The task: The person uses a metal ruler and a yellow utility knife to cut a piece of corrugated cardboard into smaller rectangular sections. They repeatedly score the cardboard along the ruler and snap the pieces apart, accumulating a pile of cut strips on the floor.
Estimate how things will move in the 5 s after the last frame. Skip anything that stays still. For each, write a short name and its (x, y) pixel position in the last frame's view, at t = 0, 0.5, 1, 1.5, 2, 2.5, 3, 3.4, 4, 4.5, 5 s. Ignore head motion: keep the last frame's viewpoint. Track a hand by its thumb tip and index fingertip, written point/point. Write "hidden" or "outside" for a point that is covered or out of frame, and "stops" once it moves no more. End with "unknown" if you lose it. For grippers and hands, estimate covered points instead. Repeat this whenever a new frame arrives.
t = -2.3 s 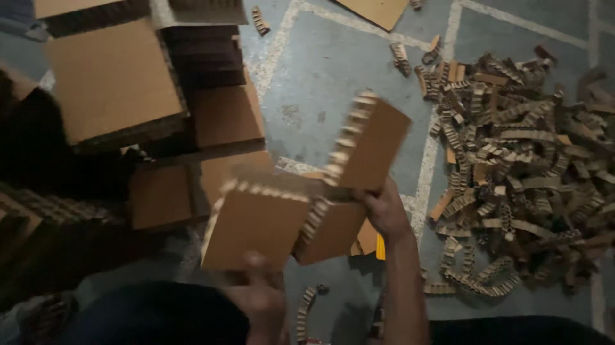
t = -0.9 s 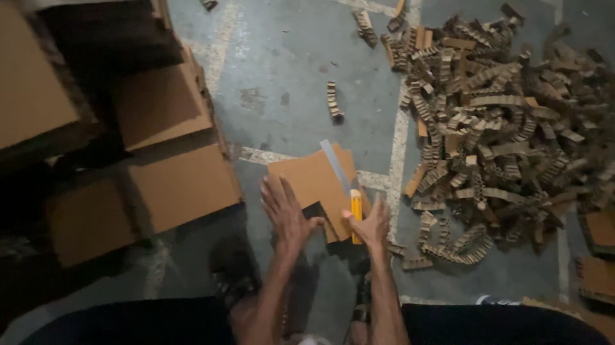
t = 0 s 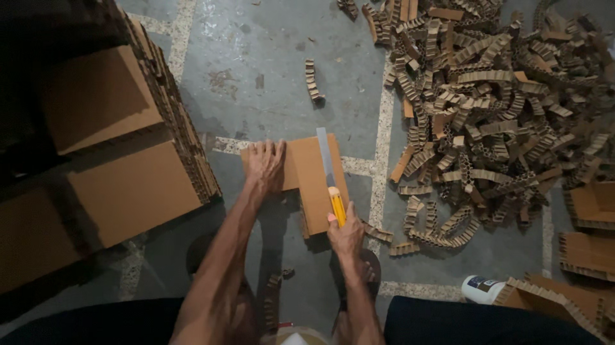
metal ruler: (330, 180) (330, 180) (330, 180) (336, 197) (337, 191) (335, 187) (336, 185) (336, 185) (336, 185) (336, 185) (338, 192)
yellow utility knife: (337, 206) (358, 201) (364, 199) (360, 213) (360, 207) (358, 197) (342, 177) (306, 161) (304, 152) (313, 196) (350, 235)
left hand: (276, 158)/(279, 139) (276, 194)/(281, 144) (290, 173)/(245, 147) (270, 174)/(248, 158) (266, 174)/(246, 158) (270, 176)/(241, 158) (293, 190)/(268, 145) (290, 192)/(281, 145) (289, 187)/(281, 147) (288, 193)/(283, 151) (287, 193)/(281, 150)
right hand: (331, 215)/(353, 202) (352, 213)/(359, 212) (351, 204)/(360, 209) (341, 214)/(349, 220) (343, 213)/(352, 216) (343, 204)/(357, 189) (332, 184)/(341, 183) (304, 171)/(311, 167) (299, 167)/(303, 168) (311, 219)/(315, 219) (339, 233)/(353, 233)

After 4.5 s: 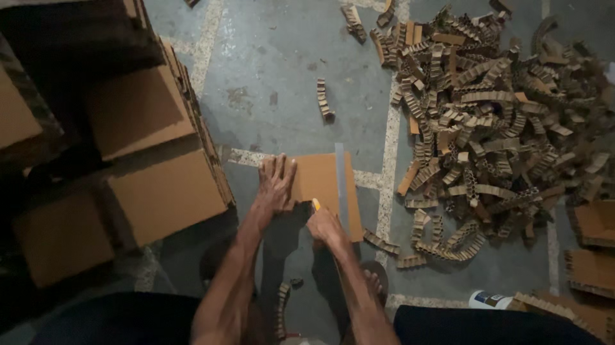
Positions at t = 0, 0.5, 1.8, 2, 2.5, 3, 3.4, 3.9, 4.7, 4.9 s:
metal ruler: (343, 199) (343, 200) (315, 193) stops
yellow utility knife: (317, 206) (355, 243) (335, 240) stops
left hand: (295, 201)/(291, 161) (294, 201)/(289, 160) (313, 212)/(305, 163) (313, 213)/(305, 164) (315, 212)/(305, 163) (314, 213)/(293, 160) (314, 213)/(291, 159) (314, 214)/(292, 160) (311, 212)/(304, 162) (313, 218)/(305, 161)
right hand: (316, 228)/(319, 228) (344, 240)/(357, 241) (324, 239)/(330, 229) stops

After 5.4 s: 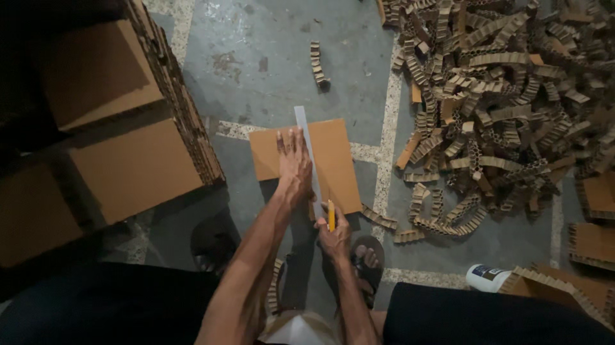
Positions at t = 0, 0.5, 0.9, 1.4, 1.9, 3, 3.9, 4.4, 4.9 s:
metal ruler: (311, 166) (312, 162) (311, 162) (311, 161) (312, 159) (326, 171) (341, 162) stops
yellow utility knife: (332, 216) (334, 214) (333, 165) (318, 143) (321, 160) (351, 228) (324, 145) (326, 143) (335, 222)
left hand: (309, 201)/(301, 138) (310, 201)/(303, 135) (311, 192)/(303, 134) (313, 172)/(308, 131) (311, 182)/(305, 135) (308, 199)/(298, 136) (301, 180)/(299, 132) stops
right hand: (317, 215)/(324, 204) (323, 214)/(330, 203) (328, 172)/(335, 167) (314, 147)/(323, 146) (321, 167)/(324, 160) (335, 226)/(340, 229) (322, 150)/(328, 151) (323, 153)/(328, 157) (336, 229)/(340, 229)

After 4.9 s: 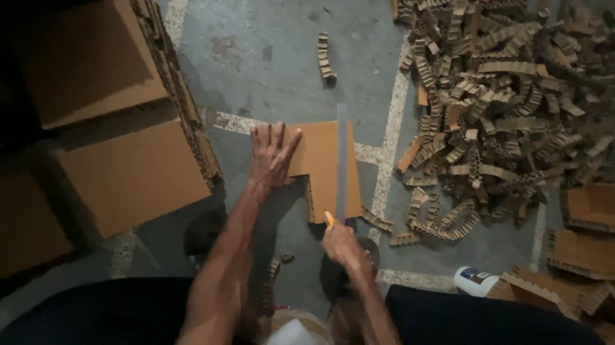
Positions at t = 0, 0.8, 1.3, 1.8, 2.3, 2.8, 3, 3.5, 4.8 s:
flat L-shaped cardboard piece: (315, 156) (315, 156) (315, 156) (315, 156) (315, 156) (315, 156) (315, 156) (315, 156) (298, 167)
yellow utility knife: (330, 221) (327, 233) (326, 242) (342, 249) (315, 152) (311, 143) (310, 141) (324, 212) (335, 189)
left hand: (295, 177)/(298, 131) (296, 181)/(299, 133) (295, 184)/(300, 136) (291, 180)/(288, 130) (290, 176)/(289, 128) (290, 179)/(288, 127) (291, 175)/(287, 127) (296, 174)/(287, 127) (311, 243)/(291, 179)
right hand: (331, 230)/(334, 229) (327, 239)/(332, 238) (318, 253)/(323, 254) (326, 212)/(332, 227) (316, 157)/(317, 145) (314, 146)/(312, 142) (311, 143)/(311, 148) (324, 217)/(328, 203) (332, 196)/(338, 179)

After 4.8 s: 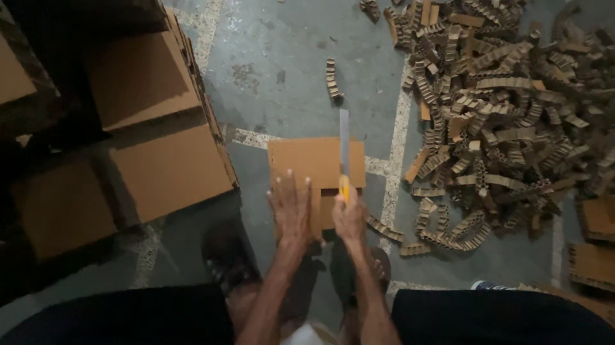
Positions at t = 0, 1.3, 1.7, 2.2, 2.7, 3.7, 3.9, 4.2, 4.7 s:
metal ruler: (344, 161) (344, 162) (343, 161) (330, 166) (327, 167) stops
yellow utility knife: (344, 190) (326, 198) (352, 191) (340, 197) (339, 197) (337, 196) (337, 195) (340, 194) (334, 155)
left hand: (323, 241)/(303, 179) (302, 211)/(306, 172) (323, 195)/(308, 157) (323, 184)/(313, 139) (323, 185)/(313, 140) (323, 186)/(320, 142) (324, 186)/(321, 142) (324, 183)/(322, 141) (318, 179)/(321, 143)
right hand: (341, 195)/(347, 181) (326, 212)/(330, 211) (343, 193)/(353, 192) (330, 199)/(340, 186) (330, 199)/(339, 188) (329, 199)/(337, 187) (329, 198)/(336, 184) (331, 195)/(342, 185) (332, 160)/(336, 154)

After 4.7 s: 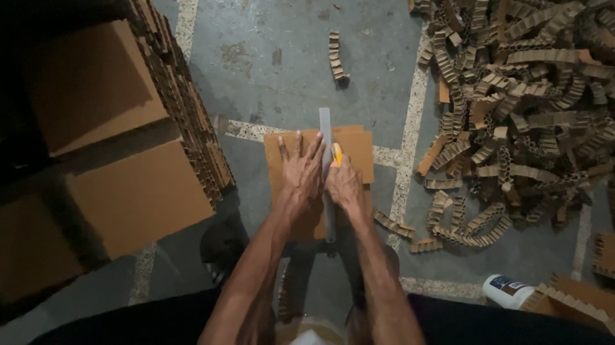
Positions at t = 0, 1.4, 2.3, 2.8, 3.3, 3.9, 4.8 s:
metal ruler: (328, 174) (360, 166) (364, 163) stops
yellow utility knife: (337, 155) (371, 200) (340, 146) (340, 176) (344, 193) (331, 152) (330, 150)
left hand: (319, 182)/(322, 141) (306, 242)/(312, 189) (315, 256)/(313, 190) (313, 254)/(312, 191) (313, 251)/(312, 189) (315, 256)/(314, 188) (316, 243)/(313, 187)
right hand: (335, 162)/(340, 153) (356, 202)/(371, 199) (336, 160)/(339, 162) (339, 188)/(343, 190) (342, 199)/(348, 200) (327, 163)/(336, 160) (323, 164)/(330, 164)

